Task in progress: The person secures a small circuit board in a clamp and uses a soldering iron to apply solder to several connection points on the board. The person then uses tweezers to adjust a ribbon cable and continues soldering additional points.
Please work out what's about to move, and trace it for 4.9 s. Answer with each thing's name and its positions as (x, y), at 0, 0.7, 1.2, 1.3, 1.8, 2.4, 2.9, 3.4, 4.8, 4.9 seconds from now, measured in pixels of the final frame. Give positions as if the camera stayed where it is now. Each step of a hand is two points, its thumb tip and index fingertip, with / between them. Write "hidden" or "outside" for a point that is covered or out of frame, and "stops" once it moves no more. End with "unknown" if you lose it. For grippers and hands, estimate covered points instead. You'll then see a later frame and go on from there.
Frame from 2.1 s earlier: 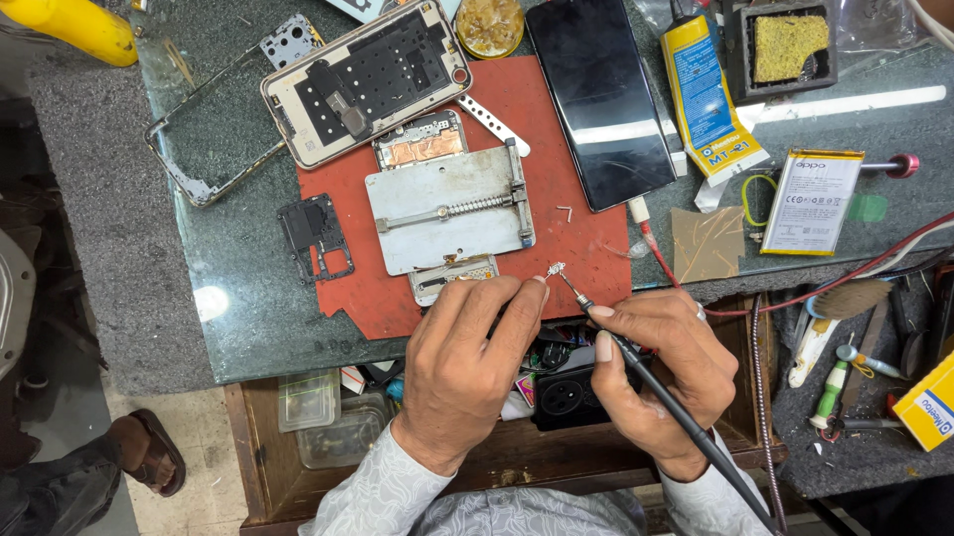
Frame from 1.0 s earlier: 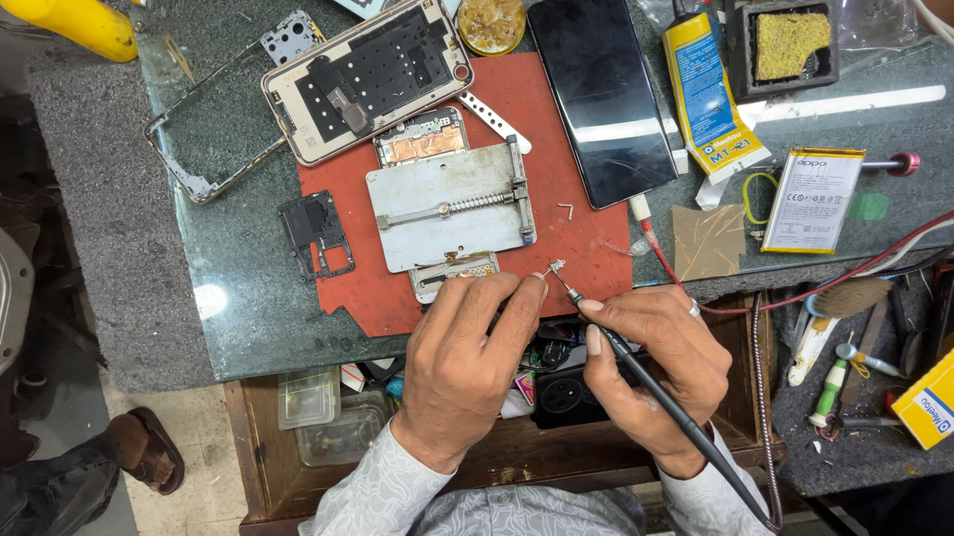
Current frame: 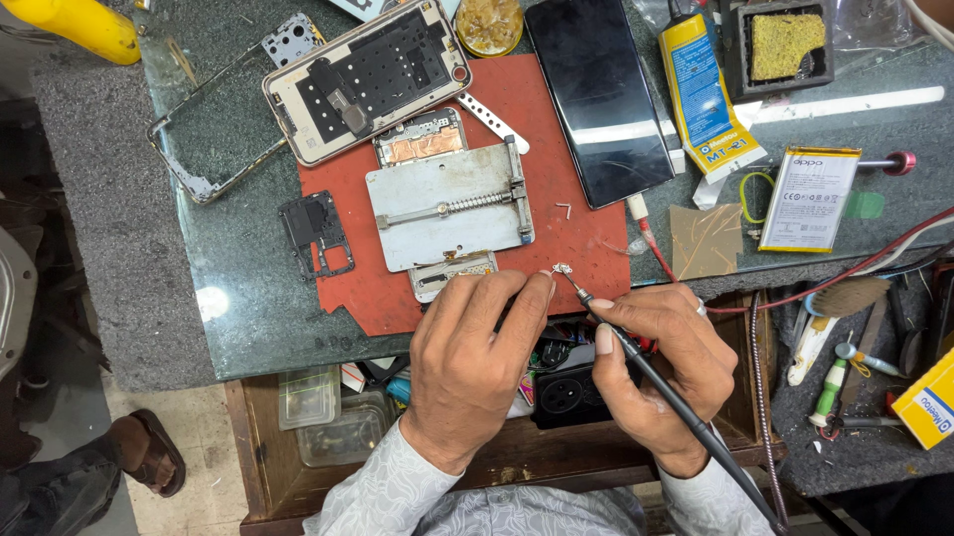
black soldering iron: (666, 392) (687, 391) (662, 394) (662, 394) (665, 395) (667, 393) (661, 394) (669, 392) (632, 392) (614, 387)
right hand: (604, 326)/(608, 303) (634, 325)/(642, 305) (602, 327)/(604, 306) (600, 326)/(603, 305) (607, 331)/(610, 307) (611, 328)/(613, 307) (601, 326)/(604, 306) (614, 328)/(616, 307) (571, 324)/(582, 300) (547, 320)/(560, 295)

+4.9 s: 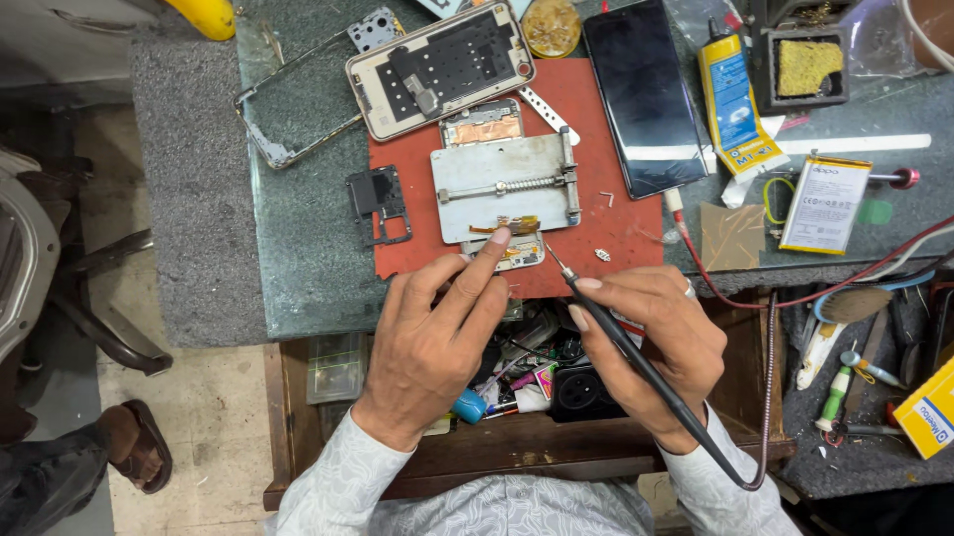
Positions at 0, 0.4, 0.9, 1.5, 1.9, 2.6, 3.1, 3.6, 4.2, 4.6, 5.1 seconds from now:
black soldering iron: (644, 369) (641, 348) (631, 343) stops
orange ribbon cable: (511, 226) (518, 227) (525, 239) stops
left hand: (491, 303)/(494, 282) (500, 301)/(500, 285) (514, 314)/(511, 305) stops
right hand: (580, 306)/(596, 281) (566, 285)/(571, 262) stops

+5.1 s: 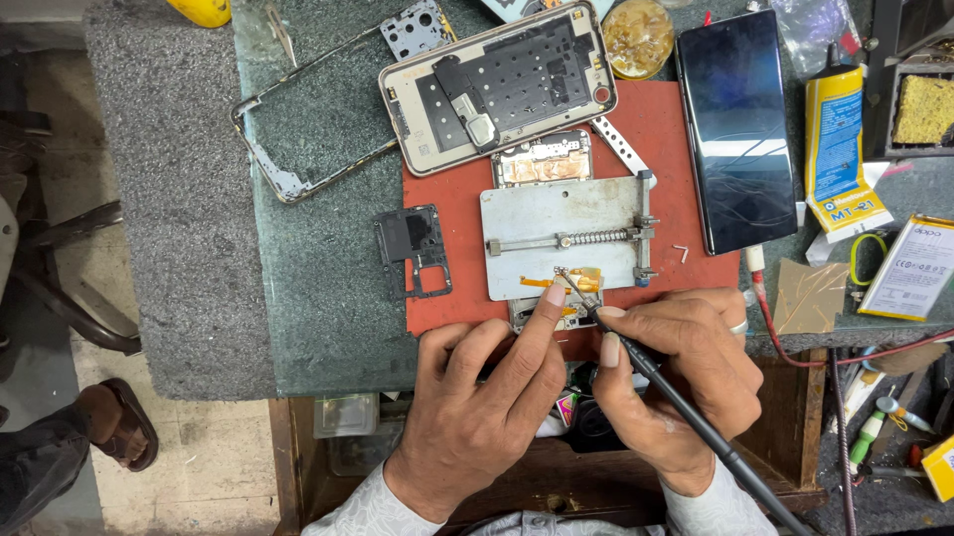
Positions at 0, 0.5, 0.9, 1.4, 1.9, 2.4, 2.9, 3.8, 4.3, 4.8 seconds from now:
black soldering iron: (684, 408) (680, 410) (684, 412) (682, 413) (684, 414) (682, 413) (681, 412) (683, 409) (702, 412) (753, 421)
right hand: (605, 331)/(618, 308) (604, 330)/(618, 309) (609, 329)/(622, 311) (607, 328)/(619, 313) (611, 329)/(623, 314) (609, 328)/(621, 313) (604, 328)/(617, 310) (601, 330)/(616, 309) (616, 331)/(626, 309) (713, 373)/(717, 347)

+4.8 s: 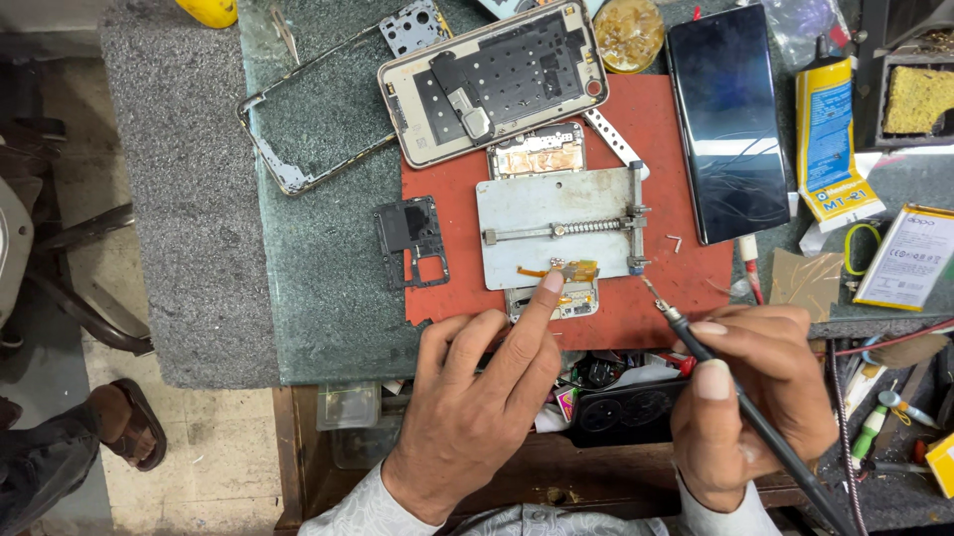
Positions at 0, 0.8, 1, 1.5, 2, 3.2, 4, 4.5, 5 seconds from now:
black soldering iron: (748, 409) (853, 407) outside outside outside hidden hidden hidden hidden
tiny silver connector: hidden (659, 300) (659, 300) (659, 300) (659, 300) hidden (557, 247) stops
orange ribbon cable: (566, 271) (563, 275) (563, 275) (563, 275) (563, 275) (563, 263) (548, 264) (564, 264) (565, 261)
left hand: (540, 353)/(538, 343) (476, 344)/(472, 325) (391, 307)/(386, 295) (359, 290)/(359, 275) (357, 282)/(350, 256) (548, 310)/(555, 257) (536, 319)/(558, 267) (534, 318)/(559, 268) (531, 305)/(535, 257)
right hand: (708, 363)/(713, 337) (847, 359)/(870, 332) outside outside outside (668, 284)/(672, 273) (573, 250)/(577, 223) (611, 270)/(603, 250) (578, 289)/(575, 256)

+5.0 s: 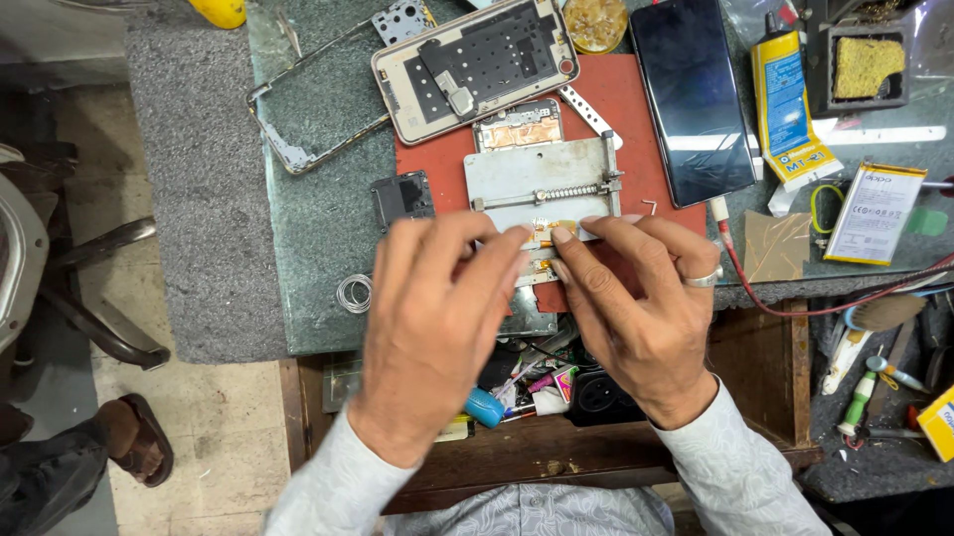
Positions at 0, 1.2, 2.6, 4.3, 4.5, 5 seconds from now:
black soldering iron: hidden hidden hidden hidden (830, 266) (773, 244)
left hand: (521, 275)/(522, 228) (535, 241)/(532, 219) (535, 237)/(531, 216) (541, 228)/(531, 217) stops
right hand: (567, 265)/(561, 230) (559, 277)/(557, 243) (560, 274)/(556, 242) outside/(915, 168) (809, 258)/(782, 236) (712, 249)/(705, 243)

